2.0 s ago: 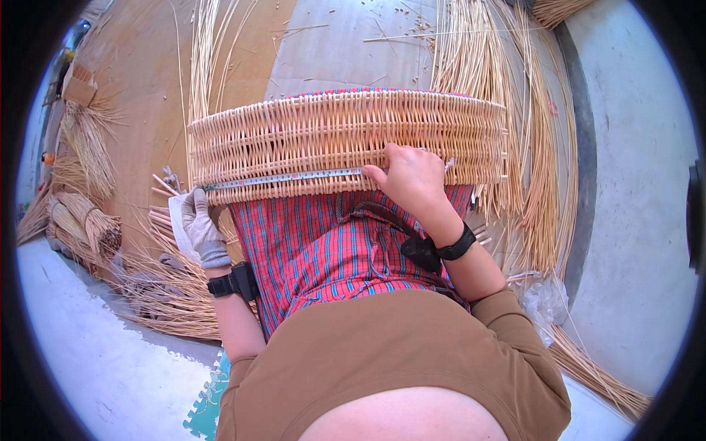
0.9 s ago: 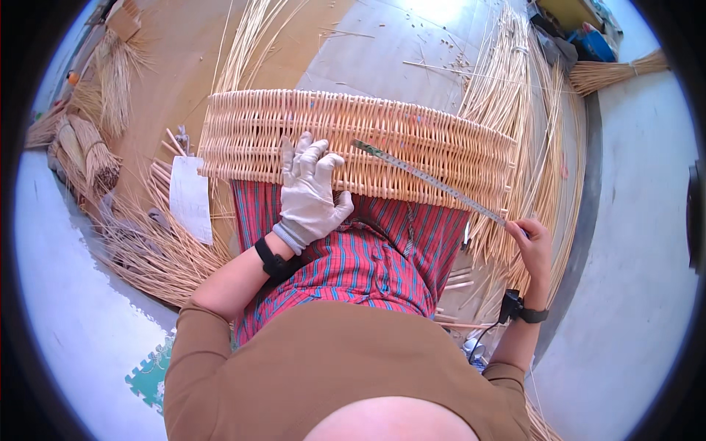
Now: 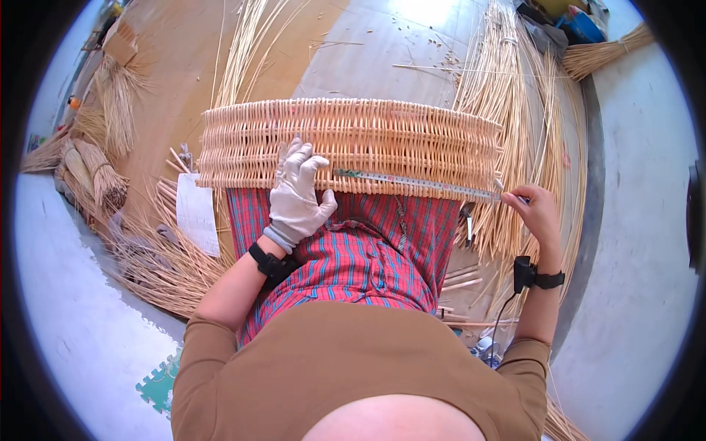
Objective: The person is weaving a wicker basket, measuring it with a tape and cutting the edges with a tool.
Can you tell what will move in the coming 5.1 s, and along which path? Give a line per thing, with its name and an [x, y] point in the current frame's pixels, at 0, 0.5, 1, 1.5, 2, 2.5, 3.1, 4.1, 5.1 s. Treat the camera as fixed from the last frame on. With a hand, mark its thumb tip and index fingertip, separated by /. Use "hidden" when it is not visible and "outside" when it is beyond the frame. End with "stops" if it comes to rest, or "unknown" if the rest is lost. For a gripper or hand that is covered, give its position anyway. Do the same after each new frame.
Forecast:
woven wicker panel: [331, 143] [357, 129] [343, 129] [347, 127] [335, 119] [395, 107] [364, 113] [331, 73] [354, 62]
small tape measure: [518, 198] [530, 177] [522, 167] [528, 165] [444, 245] [430, 230] stops
pruning shears with red and white handles: [468, 219] [468, 219] [468, 219] [468, 219] [468, 219] [468, 219] [452, 224] [449, 213] [394, 164]
left hand: [324, 188]/[323, 161] [309, 176]/[312, 150] [322, 178]/[318, 146] [321, 175]/[320, 143] [340, 167]/[329, 129] [346, 161]/[339, 125] [350, 164]/[342, 124] [277, 124]/[297, 103] [271, 124]/[300, 102]
right hand: [505, 197]/[512, 198] [494, 176]/[501, 176] [498, 175]/[504, 174] [503, 170]/[506, 176] [439, 223]/[434, 231] [427, 235]/[431, 236] [461, 226]/[462, 228] [428, 217]/[446, 194] [369, 178]/[396, 138]

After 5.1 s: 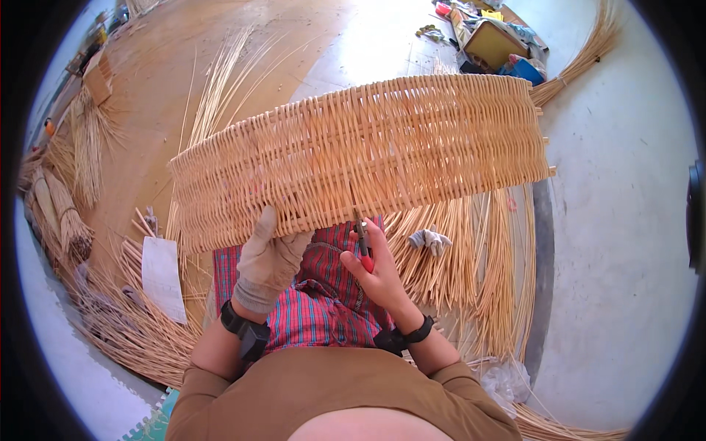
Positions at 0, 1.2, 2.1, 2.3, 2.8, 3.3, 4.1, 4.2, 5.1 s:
woven wicker panel: [331, 158] [319, 141] [305, 183] [315, 178] [307, 175] [334, 179] [332, 172] [330, 176] [301, 224]
pruning shears with red and white handles: [364, 245] [354, 299] [363, 256] [361, 259] [346, 245] [341, 246] hidden hidden [365, 226]
left hand: [261, 211]/[283, 190] [245, 201]/[261, 175] [250, 230]/[244, 171] [247, 233]/[245, 170] [261, 225]/[258, 177] [257, 211]/[275, 195] [257, 221]/[276, 192] [261, 220]/[279, 193] [313, 288]/[311, 306]
right hand: [342, 257]/[362, 220] [339, 309]/[337, 293] [335, 274]/[347, 279] [330, 283]/[342, 286] [321, 262]/[336, 262] [318, 277]/[311, 274] [336, 231]/[334, 212] [338, 229]/[338, 210] [349, 245]/[345, 232]

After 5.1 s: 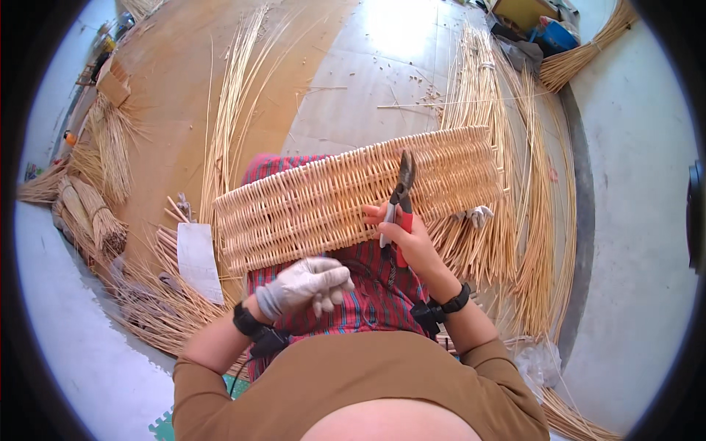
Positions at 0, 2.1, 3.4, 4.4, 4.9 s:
woven wicker panel: [331, 204] [362, 203] [354, 177] [352, 183] [353, 187]
pruning shears with red and white handles: [399, 204] [380, 250] [359, 269] [380, 220] [389, 217]
left hand: [345, 271]/[344, 289] [348, 206]/[350, 187] [325, 165]/[323, 140] [327, 174]/[325, 148] [337, 184]/[340, 159]
right hand: [383, 224]/[379, 211] [361, 261]/[383, 264] [353, 292]/[359, 278] [362, 235]/[366, 228] [372, 241]/[382, 239]

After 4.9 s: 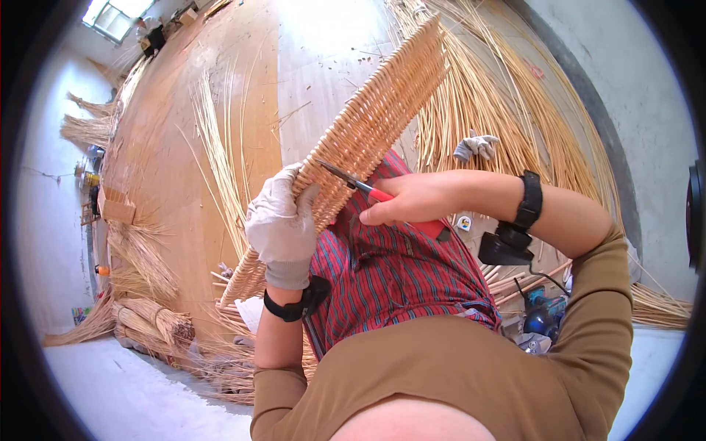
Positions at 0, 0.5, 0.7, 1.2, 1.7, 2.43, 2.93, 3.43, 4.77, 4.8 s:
woven wicker panel: [320, 182] [287, 189] [284, 195] [278, 199] [241, 159] [345, 217] [345, 226] [349, 217] [352, 211] [362, 207]
pruning shears with red and white handles: [371, 191] [380, 188] [383, 193] [375, 191] [410, 179] [422, 155] [394, 159] [427, 159] [472, 240] [472, 240]
short woven wicker piece: hidden hidden hidden [379, 103] [397, 147] stops
left hand: [309, 187]/[298, 166] [326, 185]/[325, 170] [332, 190]/[332, 176] [328, 192]/[326, 183] [214, 168]/[202, 142] [370, 182]/[356, 152] [367, 185]/[342, 163] [364, 189]/[349, 168] [403, 223]/[410, 189] [417, 236]/[425, 199]
right hand: [359, 218]/[380, 214] [372, 208]/[385, 206] [379, 216]/[386, 205] [380, 210]/[386, 197] [409, 205]/[404, 199] [421, 182]/[433, 157] [411, 189]/[415, 151] [419, 189]/[430, 172] [452, 206]/[454, 205] [462, 220]/[467, 219]

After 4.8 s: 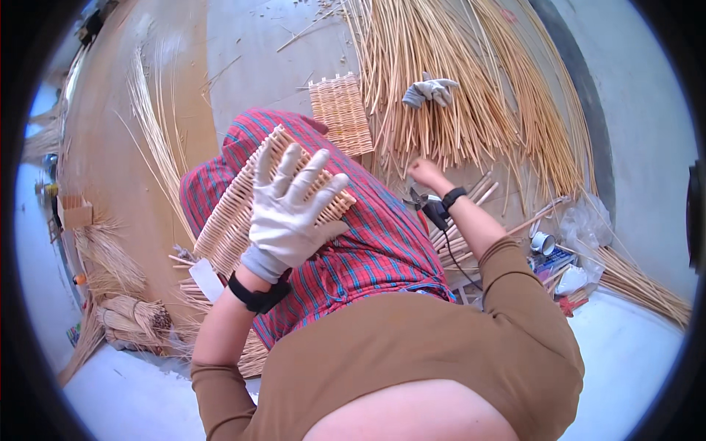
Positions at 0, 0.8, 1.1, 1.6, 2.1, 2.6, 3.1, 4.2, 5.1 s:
woven wicker panel: [265, 204] [256, 219] [270, 219] [242, 236] [250, 231] [262, 215] [249, 207] [242, 206] [241, 207]
small tape measure: hidden [404, 179] [412, 160] [295, 233] [303, 124] [312, 120] [293, 122] [315, 146] [329, 159]
left hand: [339, 222]/[341, 180] [309, 258]/[312, 223] [222, 266]/[200, 266] [245, 267]/[241, 250] [198, 261]/[208, 261] [197, 249]/[204, 247] [184, 238]/[191, 238] [223, 269]/[204, 264] [225, 282]/[205, 279]
right hand: [404, 172]/[410, 170] [401, 183]/[407, 169] [408, 163]/[409, 150] [292, 266]/[274, 228] [294, 134]/[293, 123] [296, 130]/[297, 123] [281, 127]/[279, 121] [294, 153]/[299, 142] [311, 167]/[306, 149]

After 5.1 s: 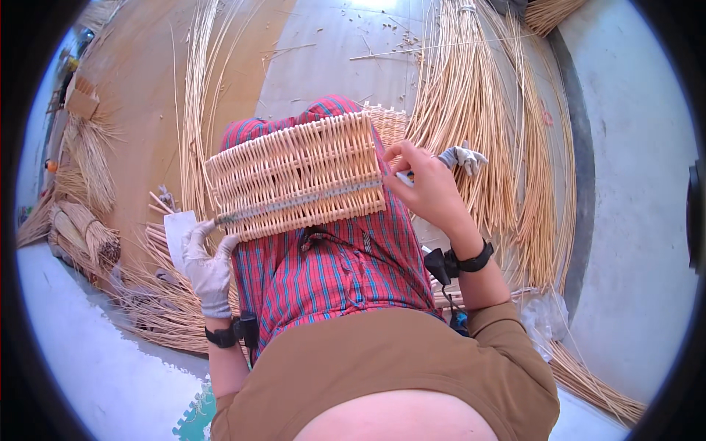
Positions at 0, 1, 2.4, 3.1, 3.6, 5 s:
woven wicker panel: [298, 176] [299, 174] [333, 194] [332, 199] [330, 204] [324, 185]
small tape measure: [404, 179] [398, 188] [359, 252] [359, 252] [359, 252] [365, 245]
left hand: [231, 238]/[211, 225] [240, 239]/[221, 230] [358, 142]/[359, 106] [354, 146]/[366, 110] [372, 198]/[397, 162] [293, 230]/[314, 209]
right hand: [389, 177]/[391, 161] [386, 188]/[388, 179] [350, 181]/[382, 140] [346, 179]/[372, 144] [366, 226]/[399, 190] [373, 258]/[351, 248]

